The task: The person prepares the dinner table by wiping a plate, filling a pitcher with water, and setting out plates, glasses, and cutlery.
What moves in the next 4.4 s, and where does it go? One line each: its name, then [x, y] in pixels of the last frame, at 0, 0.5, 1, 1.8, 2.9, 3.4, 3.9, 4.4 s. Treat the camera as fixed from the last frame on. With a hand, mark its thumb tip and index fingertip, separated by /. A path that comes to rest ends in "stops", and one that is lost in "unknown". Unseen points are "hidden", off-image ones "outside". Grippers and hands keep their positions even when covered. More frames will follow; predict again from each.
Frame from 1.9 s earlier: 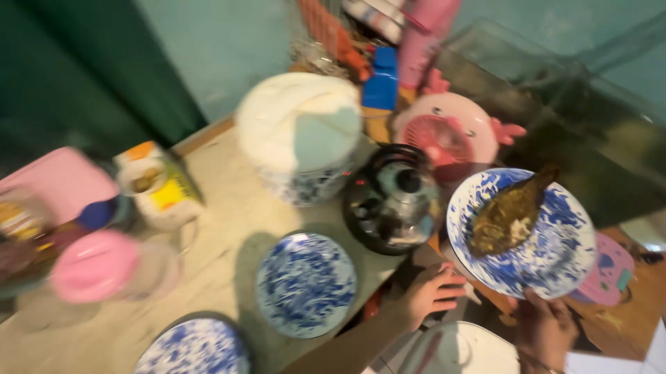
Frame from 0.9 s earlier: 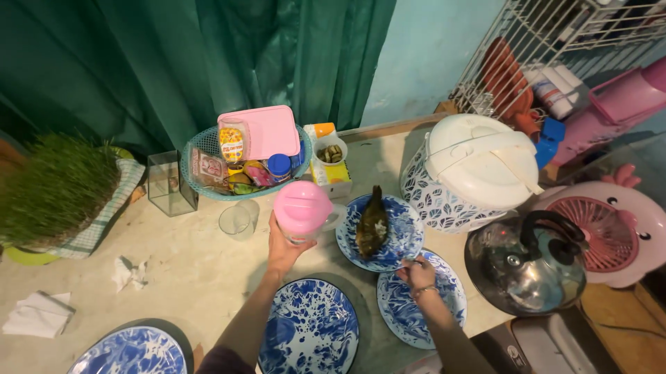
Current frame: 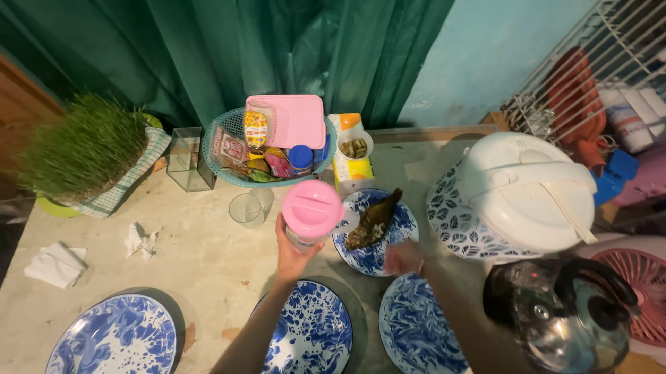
small white bowl of food: [355, 146] [350, 143] [394, 237] [407, 236] stops
blue and white marbled plate: [114, 340] [114, 340] [114, 340] [114, 340] [114, 340] [93, 367] [169, 362] [172, 359]
left hand: [323, 245]/[280, 213] [321, 262]/[315, 259] [337, 261]/[328, 243] [347, 270]/[338, 255] [261, 322]/[258, 310] outside outside/[115, 363] outside/[56, 359]
right hand: [384, 247]/[385, 258] [361, 152]/[359, 154] [408, 242]/[408, 243] [437, 250]/[436, 249] [371, 305]/[364, 301] [301, 319]/[293, 317] [223, 321]/[228, 300] [147, 285]/[156, 274]

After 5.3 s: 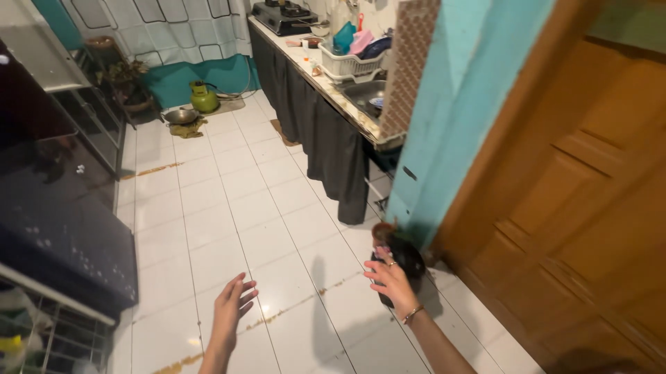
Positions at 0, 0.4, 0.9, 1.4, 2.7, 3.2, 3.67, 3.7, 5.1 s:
clear drinking glass: hidden hidden hidden [316, 61] [328, 61] [324, 54] [318, 49] [319, 48] [287, 52]
left hand: [237, 281]/[243, 274] [280, 191]/[287, 192] [246, 137]/[252, 140] [262, 81]/[268, 86] [305, 71]/[311, 76] [308, 63]/[313, 66] [317, 57]/[326, 51] [317, 57]/[326, 51] [292, 60]/[293, 59]
right hand: [375, 264]/[379, 249] [368, 187]/[371, 185] [321, 119]/[323, 121] [309, 84]/[316, 77] [335, 63]/[338, 68] [330, 60]/[328, 62] [326, 58]/[324, 59] [326, 58]/[325, 58] [317, 57]/[318, 48]

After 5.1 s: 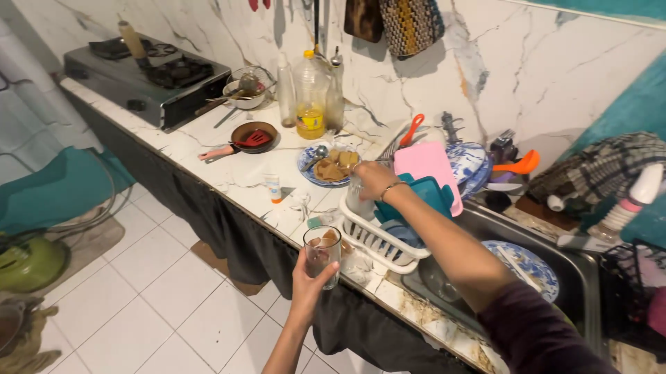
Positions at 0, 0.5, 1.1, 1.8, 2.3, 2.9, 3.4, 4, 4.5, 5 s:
clear drinking glass: [323, 256] [327, 255] [524, 348] outside hidden hidden hidden hidden hidden outside
frosted drinking glass: [360, 195] [363, 186] outside hidden hidden hidden hidden hidden hidden hidden
left hand: [338, 265]/[323, 242] [339, 262]/[327, 238] [514, 340]/[512, 314] outside unknown
right hand: [364, 200]/[353, 174] [367, 195]/[375, 167] outside/[617, 358] unknown

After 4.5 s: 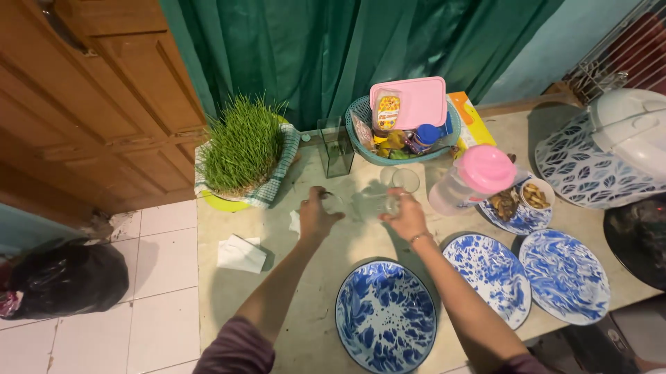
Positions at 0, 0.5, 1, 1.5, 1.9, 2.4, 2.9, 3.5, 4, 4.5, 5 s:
clear drinking glass: [333, 204] [335, 195] [341, 196] [355, 201] [355, 201] hidden hidden hidden hidden hidden hidden
frosted drinking glass: [375, 205] [365, 194] [368, 191] [378, 196] [378, 196] hidden hidden hidden hidden hidden hidden
crumpled white tissue: [296, 221] [296, 221] [296, 221] [297, 230] [250, 245] hidden hidden hidden hidden hidden hidden
folded white tissue: [241, 253] [241, 253] [241, 253] [238, 264] [231, 272] hidden hidden hidden hidden hidden hidden
left hand: [343, 216]/[321, 191] [345, 209]/[335, 184] [347, 216]/[329, 183] [249, 288]/[245, 272] [251, 296]/[243, 274] outside outside outside unknown
right hand: [380, 214]/[392, 191] [364, 208]/[357, 186] [366, 205]/[355, 180] [307, 243]/[301, 237] [274, 254]/[263, 246] outside outside outside outside outside outside

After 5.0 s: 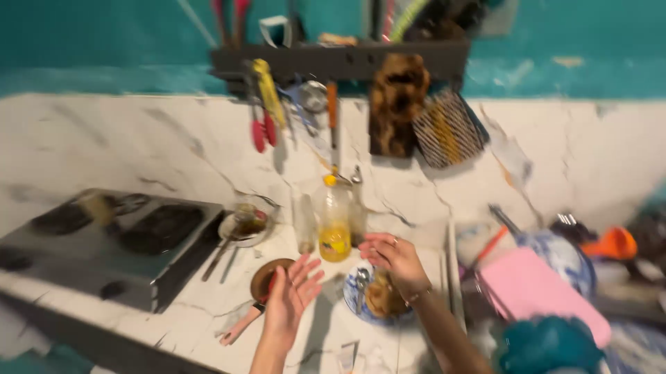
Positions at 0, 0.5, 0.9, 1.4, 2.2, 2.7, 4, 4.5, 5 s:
bunch of metal spoons and fork: hidden hidden [476, 187] [471, 188] [492, 164] [458, 205] [453, 199] [403, 210] [306, 256]
left hand: [278, 266]/[307, 255] [348, 217]/[374, 218] [452, 180]/[460, 182] [465, 180]/[471, 183] [493, 177]/[495, 183] [459, 204]/[469, 205] [455, 198]/[463, 198] [402, 206]/[411, 204] [310, 251]/[319, 245]
right hand: [378, 243]/[367, 239] [481, 201]/[468, 200] [493, 184]/[489, 180] [473, 206]/[476, 199] [507, 151]/[504, 149] [491, 199]/[490, 199] [499, 157]/[497, 160] [447, 139]/[443, 145] [316, 200]/[321, 208]

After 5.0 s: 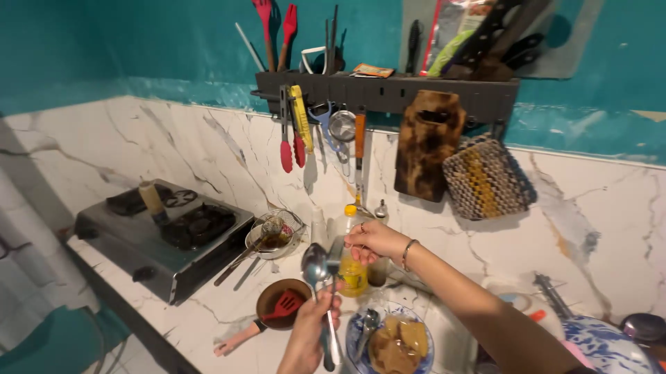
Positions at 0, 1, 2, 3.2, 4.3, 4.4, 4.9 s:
bunch of metal spoons and fork: [322, 296] [289, 264] [379, 246] [422, 246] [462, 275] [460, 277] [464, 284]
left hand: [328, 292]/[341, 288] [291, 262]/[305, 259] [384, 244]/[396, 243] [426, 243]/[435, 244] [467, 268]/[475, 274] [466, 269]/[474, 277] [468, 276]/[479, 282]
right hand: [348, 237]/[352, 247] [335, 101]/[348, 70] [540, 266]/[512, 250] [546, 272]/[531, 259] [522, 264]/[527, 261] [524, 263]/[526, 260] [529, 268]/[531, 266]

